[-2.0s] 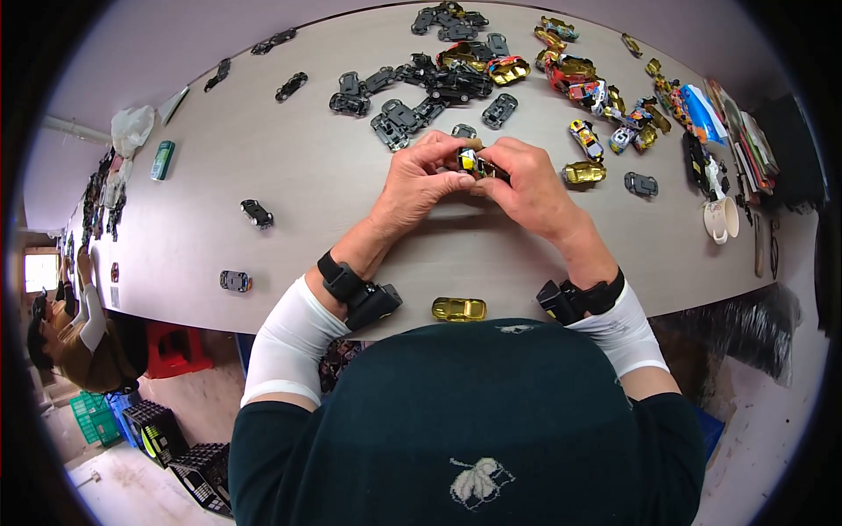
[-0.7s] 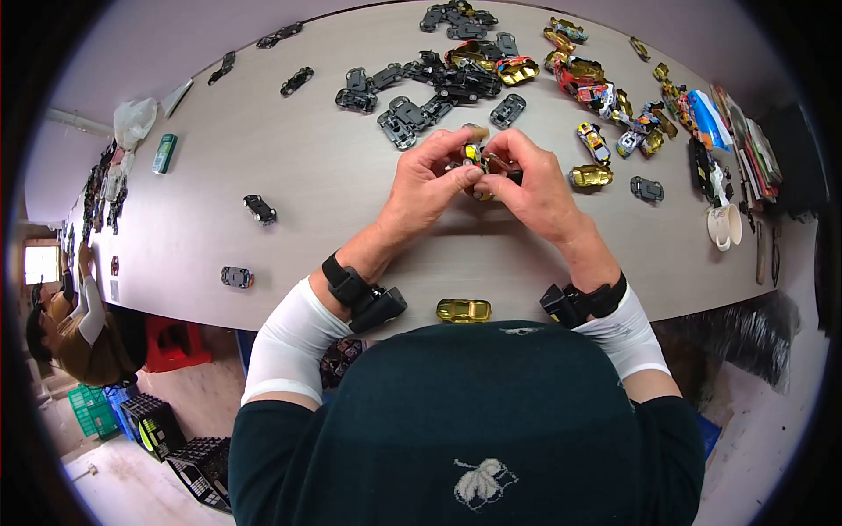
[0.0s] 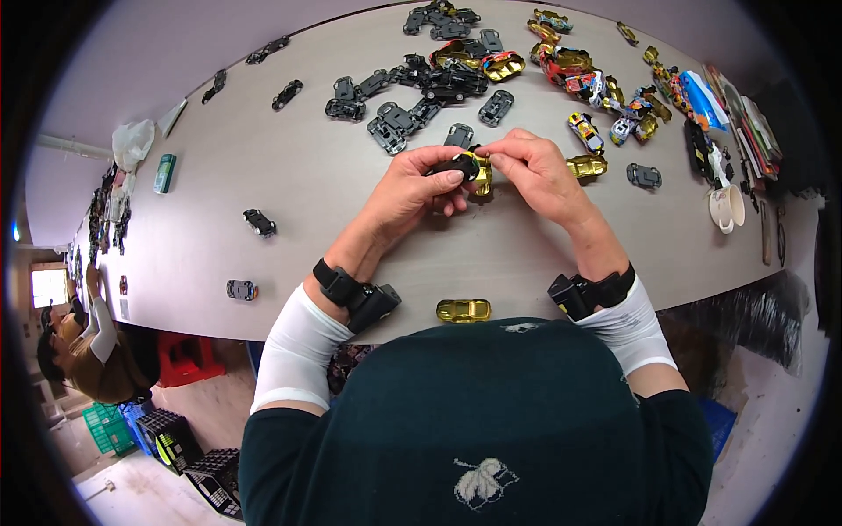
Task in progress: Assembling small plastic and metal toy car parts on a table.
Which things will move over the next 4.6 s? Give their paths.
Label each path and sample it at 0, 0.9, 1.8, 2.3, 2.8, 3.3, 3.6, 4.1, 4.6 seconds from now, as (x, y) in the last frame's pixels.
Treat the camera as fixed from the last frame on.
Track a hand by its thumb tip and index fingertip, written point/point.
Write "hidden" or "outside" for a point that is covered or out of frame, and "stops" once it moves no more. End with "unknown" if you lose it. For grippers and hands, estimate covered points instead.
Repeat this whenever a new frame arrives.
left hand: (460, 170)/(471, 160) (460, 173)/(471, 165) (466, 173)/(474, 169) (468, 174)/(473, 165) (467, 175)/(476, 166) (471, 183)/(479, 177) (471, 177)/(476, 178) (467, 171)/(475, 174) (480, 176)/(488, 169)
right hand: (492, 161)/(485, 149) (491, 173)/(482, 171) (482, 176)/(474, 175) (490, 169)/(477, 167) (494, 165)/(481, 161) (487, 174)/(478, 173) (476, 169)/(473, 174) (480, 164)/(471, 170) (486, 161)/(483, 165)

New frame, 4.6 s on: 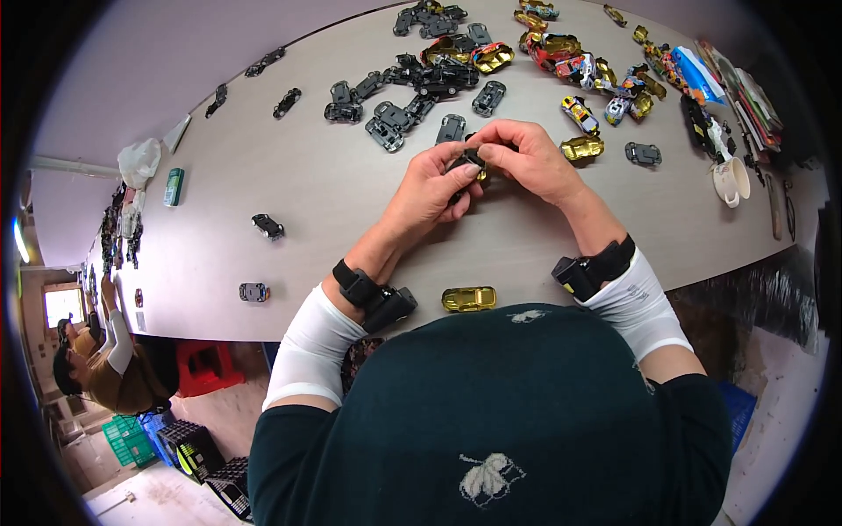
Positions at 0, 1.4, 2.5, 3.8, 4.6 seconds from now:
gold car shell with yellow and purple paint: (468, 299) (468, 299) (468, 299) (466, 209) (457, 197)
black toy car chassis: (488, 99) (485, 108) (401, 139) (422, 146) (425, 153)
left hand: (476, 166)/(484, 158) (429, 141)/(434, 137) (389, 122)/(413, 122) (409, 128)/(425, 123) (413, 140)/(424, 134)
right hand: (481, 150)/(478, 155) (500, 111)/(480, 105) (474, 227)/(468, 226) (473, 218)/(479, 199) (457, 217)/(468, 186)

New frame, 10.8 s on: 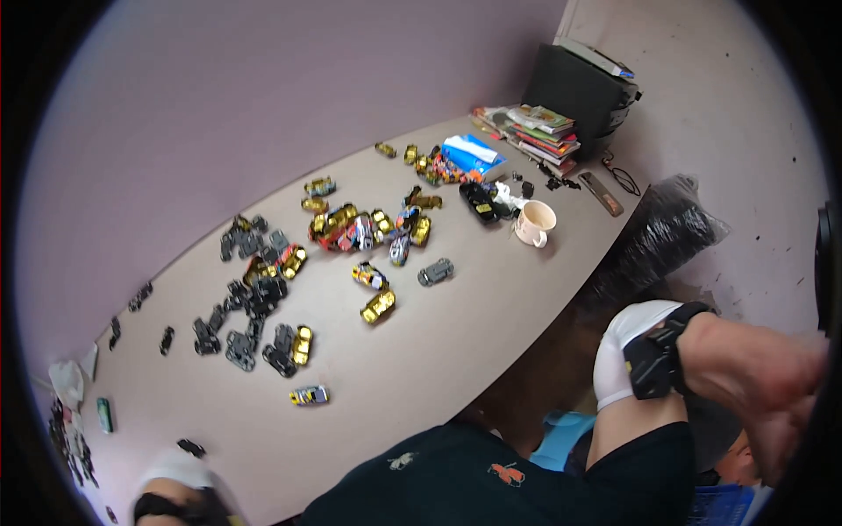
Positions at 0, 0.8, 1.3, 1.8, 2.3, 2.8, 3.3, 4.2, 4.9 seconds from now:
gold car shell with yellow and purple paint: (309, 396) (309, 396) (308, 390) (311, 365) (318, 341) (281, 347) (282, 319) (301, 317) (295, 332)
black toy car chassis: (278, 360) (278, 360) (278, 360) (278, 364) (266, 346) (288, 364) (273, 357) (270, 339) (291, 336)

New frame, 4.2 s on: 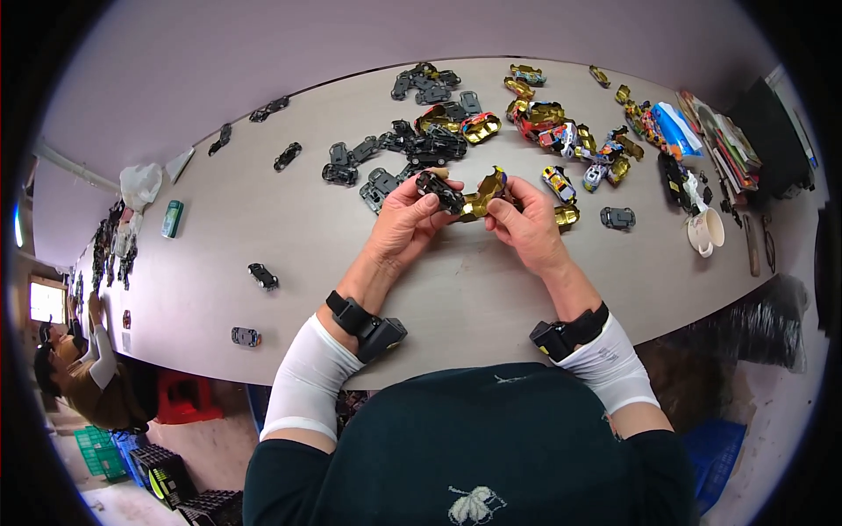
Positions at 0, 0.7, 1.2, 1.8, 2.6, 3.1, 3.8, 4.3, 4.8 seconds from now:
gold car shell with yellow and purple paint: (492, 188) (477, 200) (467, 210) (441, 207) (468, 216) (484, 218) hidden hidden (511, 239)
black toy car chassis: (441, 192) (466, 203) (470, 215) (449, 213) (468, 219) (454, 215) stops
left hand: (435, 193)/(442, 172) (461, 212)/(463, 185) (466, 229)/(466, 198) (438, 219)/(448, 202) (469, 228)/(474, 212) (459, 209)/(461, 204) (457, 216)/(463, 207) stops
right hand: (490, 201)/(486, 195) (480, 214)/(483, 197) (476, 228)/(474, 211) (447, 232)/(449, 207) (473, 237)/(472, 214) (470, 231)/(471, 220) (482, 221)/(474, 217) (482, 211)/(473, 204) (489, 211)/(480, 206)

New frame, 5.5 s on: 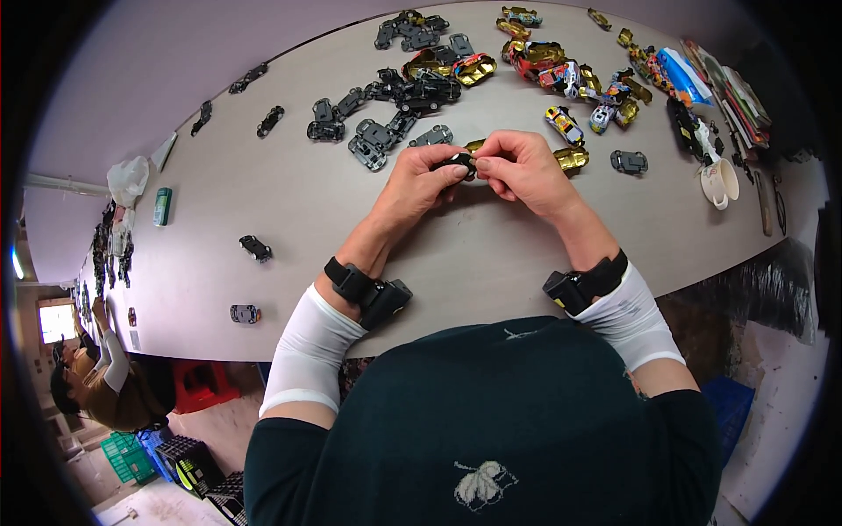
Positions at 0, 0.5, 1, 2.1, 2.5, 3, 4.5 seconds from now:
gold car shell with yellow paint: (475, 146) (475, 146) (475, 146) (484, 136) (476, 137) (505, 160) (416, 138)
gold car shell with yellow and purple paint: (497, 173) (482, 167) (253, 339) stops
black toy car chassis: (457, 166) (486, 170) (253, 339) stops
dark gray toy car chassis: (629, 162) (629, 162) (629, 162) (629, 162) (629, 162) (629, 162) (442, 255)
left hand: (467, 169)/(475, 161) (479, 184)/(481, 166) (500, 171)/(506, 157) (444, 131)/(442, 116) (441, 122)/(457, 113) (482, 152)/(492, 140) (435, 114)/(452, 104)
right hand: (478, 164)/(478, 165) (489, 190)/(478, 163) (485, 182)/(480, 172) (459, 140)/(460, 128) (613, 152)/(608, 126) (595, 145)/(588, 135) (464, 250)/(449, 246)

